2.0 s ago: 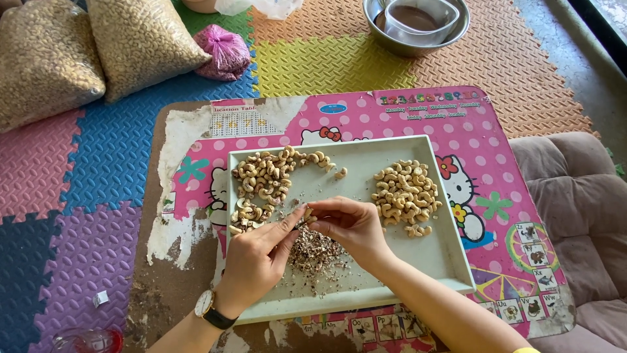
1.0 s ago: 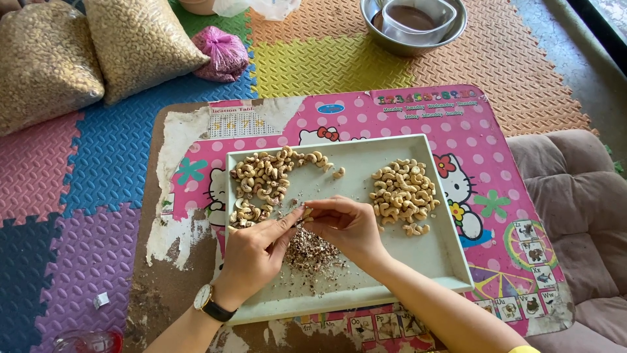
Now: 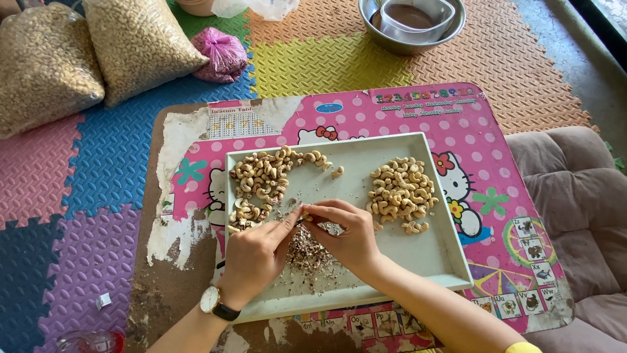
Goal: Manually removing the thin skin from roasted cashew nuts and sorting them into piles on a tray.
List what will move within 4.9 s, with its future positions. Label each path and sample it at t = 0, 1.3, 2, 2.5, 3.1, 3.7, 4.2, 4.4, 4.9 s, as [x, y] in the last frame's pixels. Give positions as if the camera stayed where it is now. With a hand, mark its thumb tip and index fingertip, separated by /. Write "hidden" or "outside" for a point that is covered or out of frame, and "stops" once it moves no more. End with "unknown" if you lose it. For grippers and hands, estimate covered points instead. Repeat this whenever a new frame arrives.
left hand: [287, 230]/[300, 203] [281, 225]/[295, 204] [287, 232]/[293, 215] [279, 227]/[288, 210] [286, 232]/[293, 214] [286, 231]/[294, 213] [281, 229]/[289, 208] [278, 228]/[289, 207] [287, 229]/[290, 216]

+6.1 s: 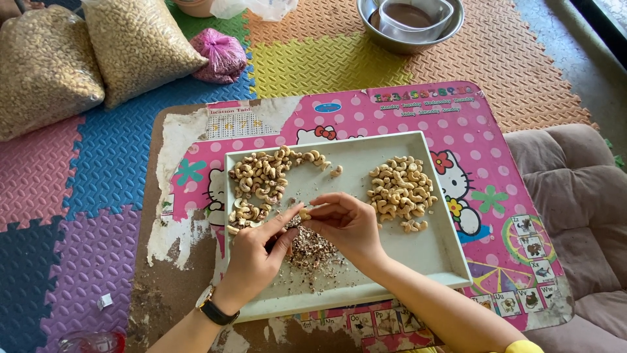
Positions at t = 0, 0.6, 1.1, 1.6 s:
small black-handled peeling knife: [287, 227] [291, 216] [295, 221] [292, 214]
left hand: [294, 238]/[302, 203] [286, 227]/[295, 201] [286, 231]/[299, 205] [281, 224]/[291, 199]

